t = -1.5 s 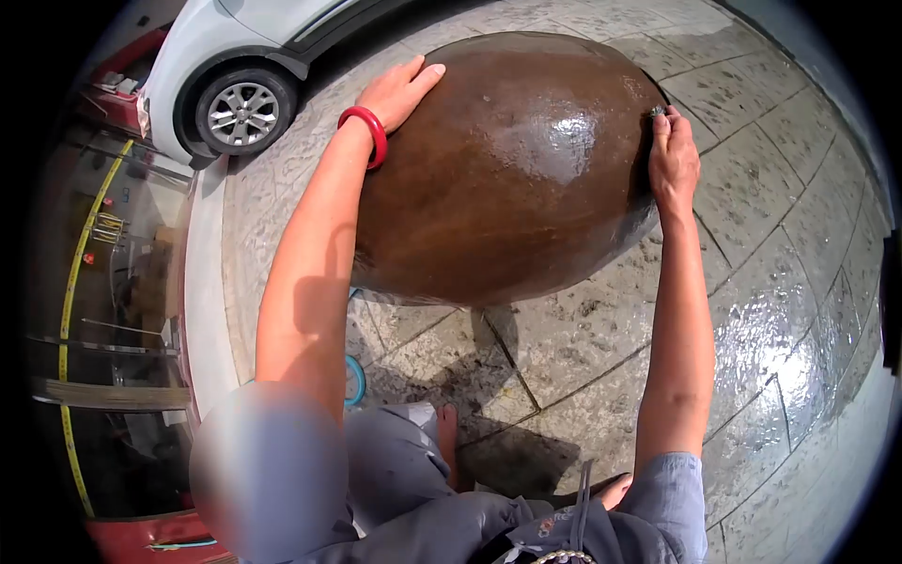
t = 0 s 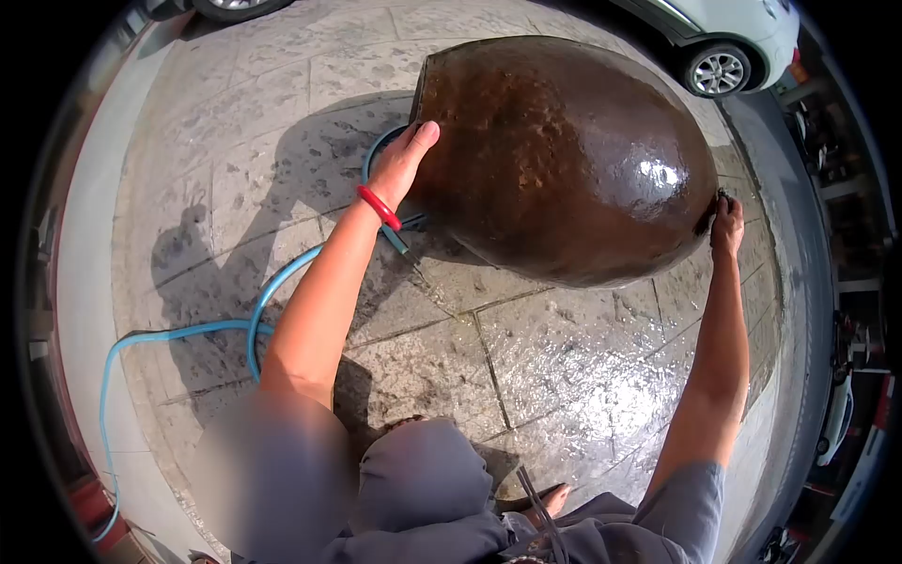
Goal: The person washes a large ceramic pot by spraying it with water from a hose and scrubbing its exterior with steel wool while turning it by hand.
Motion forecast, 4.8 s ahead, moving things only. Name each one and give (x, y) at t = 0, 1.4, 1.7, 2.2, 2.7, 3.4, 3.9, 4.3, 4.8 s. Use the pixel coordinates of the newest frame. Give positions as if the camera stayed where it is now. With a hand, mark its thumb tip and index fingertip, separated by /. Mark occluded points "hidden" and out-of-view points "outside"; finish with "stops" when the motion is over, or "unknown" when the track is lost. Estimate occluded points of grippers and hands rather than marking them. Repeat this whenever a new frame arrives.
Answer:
light blue water hose: (386, 233) (403, 49) (549, 92) (652, 180) (691, 184) (682, 184) (666, 193) (569, 294) (559, 333)
steel wool scrubber: (722, 202) (664, 97) (670, 115) (680, 116) (676, 119) (728, 146) (711, 209) (708, 207) (712, 216)
left hand: (431, 123)/(435, 124) (374, 63)/(395, 39) (507, 89)/(530, 69) (622, 174)/(638, 151) (675, 178)/(678, 158) (666, 181)/(680, 165) (661, 196)/(679, 182) (570, 308)/(588, 286) (568, 348)/(567, 328)
right hand: (721, 196)/(726, 197) (669, 97)/(676, 100) (677, 112)/(682, 115) (689, 120)/(678, 114) (693, 119)/(678, 115) (731, 152)/(722, 147) (711, 212)/(705, 206) (710, 212)/(704, 203) (715, 218)/(709, 209)

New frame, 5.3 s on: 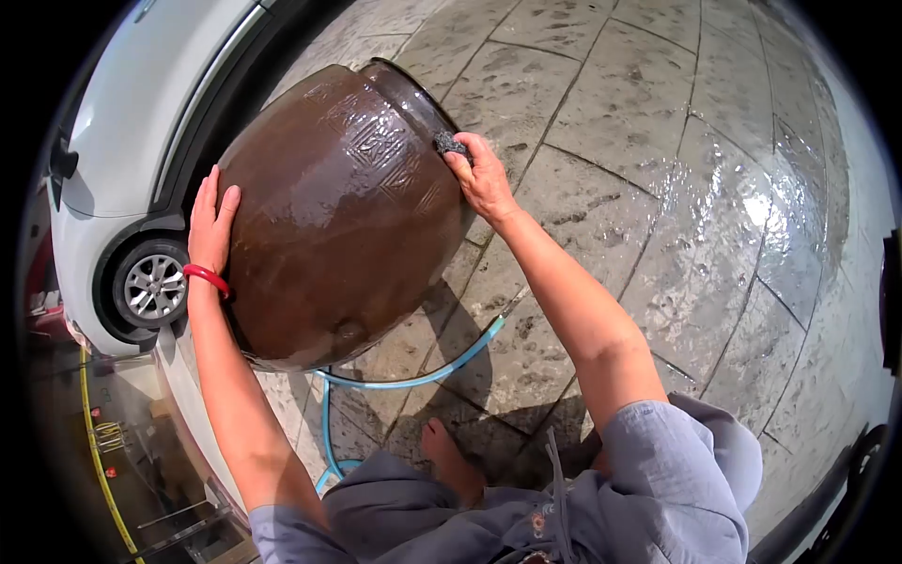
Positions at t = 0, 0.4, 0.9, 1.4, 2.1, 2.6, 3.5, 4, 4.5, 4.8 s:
large brown ceramic pot: (344, 216) (329, 220) (330, 219) (330, 219) (337, 208) (333, 213) (326, 220) (327, 217) (320, 219) (319, 214)
steel wool scrubber: (450, 144) (393, 92) (407, 111) (435, 146) (315, 203) (317, 291) (439, 192) (463, 180) (434, 141) (428, 141)
right hand: (445, 157)/(451, 140) (392, 99)/(397, 90) (408, 117)/(401, 109) (431, 152)/(424, 141) (323, 211)/(323, 197) (327, 300)/(314, 293) (422, 204)/(434, 195) (458, 171)/(464, 173) (433, 148)/(437, 145) (428, 146)/(433, 149)

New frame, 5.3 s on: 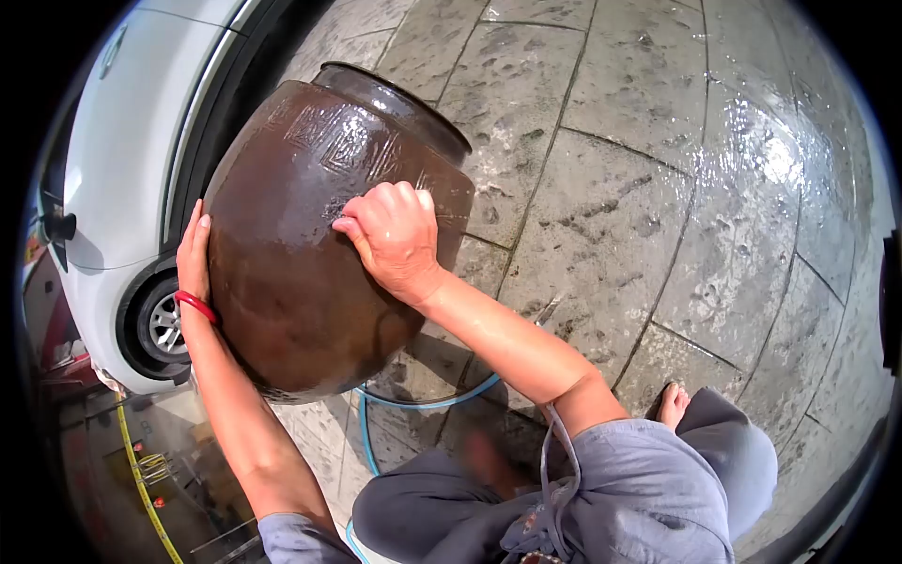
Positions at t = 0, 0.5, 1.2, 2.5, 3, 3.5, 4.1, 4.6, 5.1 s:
large brown ceramic pot: (333, 233) (331, 242) (331, 238) (332, 241) (335, 244) (340, 249) (331, 242) (331, 244) (350, 253)
steel wool scrubber: (342, 213) (436, 144) (415, 132) (225, 245) (309, 247) (469, 161) (466, 134) (465, 136) hidden
left hand: (205, 218)/(203, 201) (205, 222)/(198, 206) (205, 222)/(198, 206) (216, 232)/(201, 213) (214, 228)/(200, 209) (214, 227)/(200, 211) (209, 233)/(197, 214) (283, 398)/(290, 378) (294, 409)/(297, 389)
right hand: (344, 218)/(359, 211) (434, 149)/(442, 152) (379, 165)/(397, 162) (224, 254)/(237, 241) (311, 251)/(328, 242) (458, 170)/(470, 176) (466, 109)/(467, 121) (461, 104)/(453, 117) (519, 132)/(508, 144)

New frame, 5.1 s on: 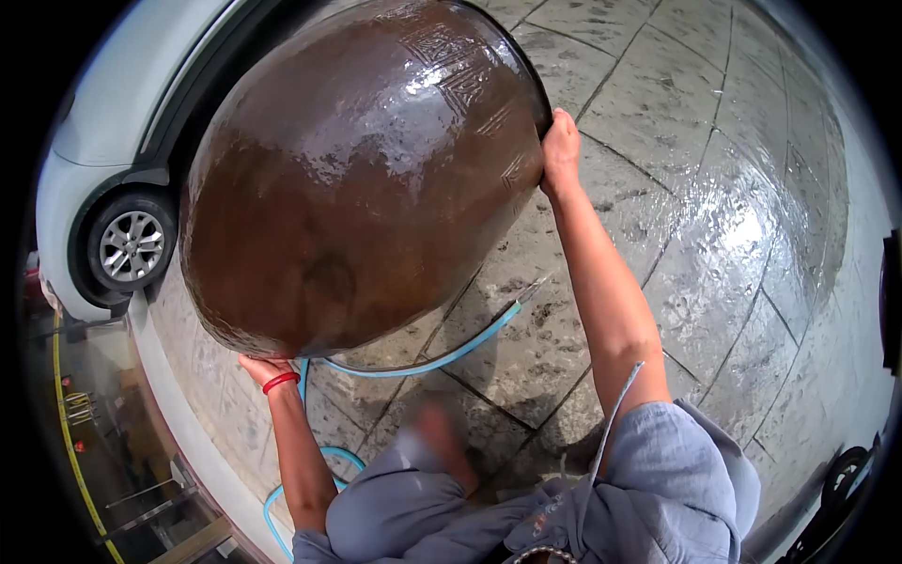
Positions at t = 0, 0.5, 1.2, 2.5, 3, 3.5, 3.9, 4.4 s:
large brown ceramic pot: (359, 176) (377, 189) (308, 158) (296, 147) (295, 145) (305, 148) (278, 150) (279, 149)
steel wool scrubber: hidden hidden (426, 27) (304, 85) (344, 86) (324, 120) outside (270, 105)
left hand: (239, 348)/(247, 327) (249, 387)/(263, 371) (222, 184)/(188, 159) (255, 179)/(204, 152) (251, 169)/(202, 148) (257, 174)/(209, 149) stops
right hand: (558, 112)/(541, 120) (564, 87)/(550, 95) (411, 24)/(438, 22) (319, 54)/(342, 46) (343, 87)/(366, 87) (321, 118)/(351, 114) outside (278, 72)/(301, 59)

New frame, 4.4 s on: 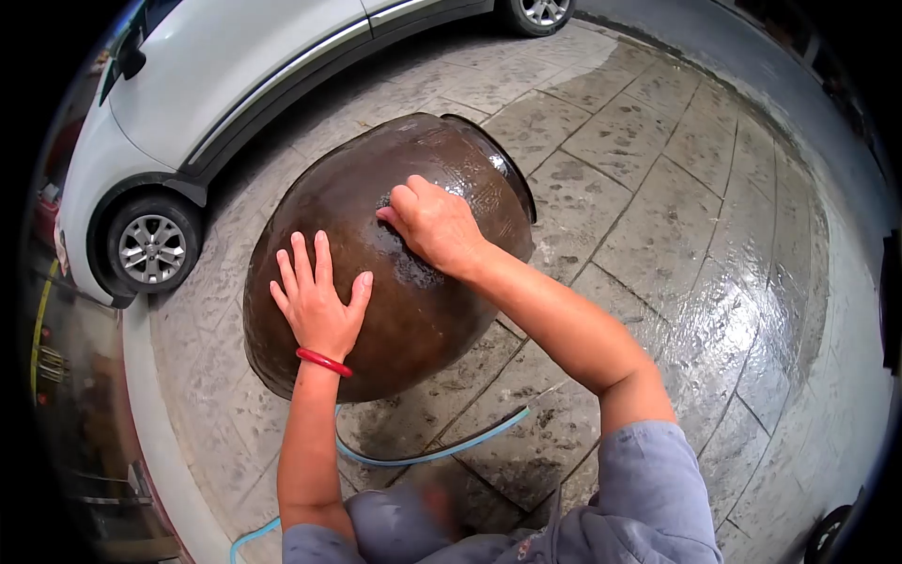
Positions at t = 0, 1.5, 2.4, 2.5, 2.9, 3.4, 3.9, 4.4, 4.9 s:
large brown ceramic pot: (388, 258) (381, 262) (420, 263) (420, 263) (429, 260) (432, 256) (439, 254) stops
steel wool scrubber: (390, 219) (476, 159) (479, 293) (531, 253) (525, 229) (552, 210) (545, 268) (530, 178) (543, 234)
left hand: (361, 275)/(324, 232) (345, 277)/(321, 237) stops
right hand: (403, 192)/(423, 188) (454, 164)/(471, 172) (458, 289)/(477, 296) (531, 239)/(531, 252) (510, 225)/(515, 227) (536, 204)/(541, 209) (545, 260)/(536, 255) (514, 196)/(518, 187) (532, 247)/(532, 240)

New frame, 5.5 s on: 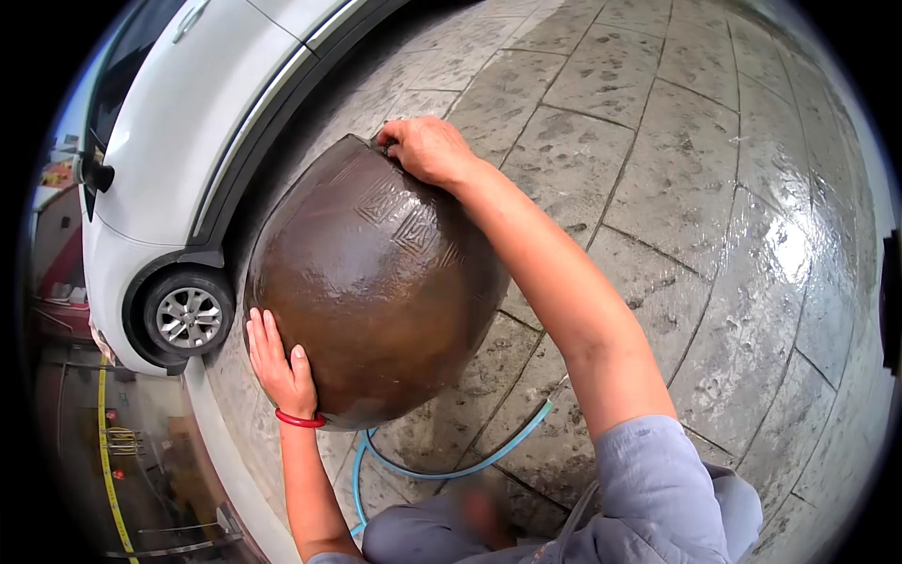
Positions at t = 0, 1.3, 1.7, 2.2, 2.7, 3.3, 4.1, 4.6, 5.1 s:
large brown ceramic pot: (375, 282) (361, 314) (338, 323) (338, 331) (340, 333) (346, 328) (354, 331) (325, 353) (325, 349)
light blue water hose: (533, 424) (533, 424) (527, 425) (448, 417) (377, 438) (423, 371) (459, 422) (395, 416) (346, 445)
steel wool scrubber: (382, 144) (597, 363) (610, 382) stops
left hand: (296, 347)/(267, 311) (300, 343)/(272, 313) (301, 341)/(269, 312) (303, 341)/(269, 312) (303, 340)/(270, 312) (302, 340)/(269, 313) (299, 340)/(272, 309) (287, 341)/(270, 315) (278, 337)/(271, 312)
right hand: (389, 153)/(385, 143) (591, 374)/(601, 367) (520, 422)/(540, 425) (448, 419)/(452, 413) (377, 444)/(386, 433) (422, 374)/(429, 376) (457, 427)/(462, 422) (402, 418)/(410, 412) (352, 451)/(368, 450)

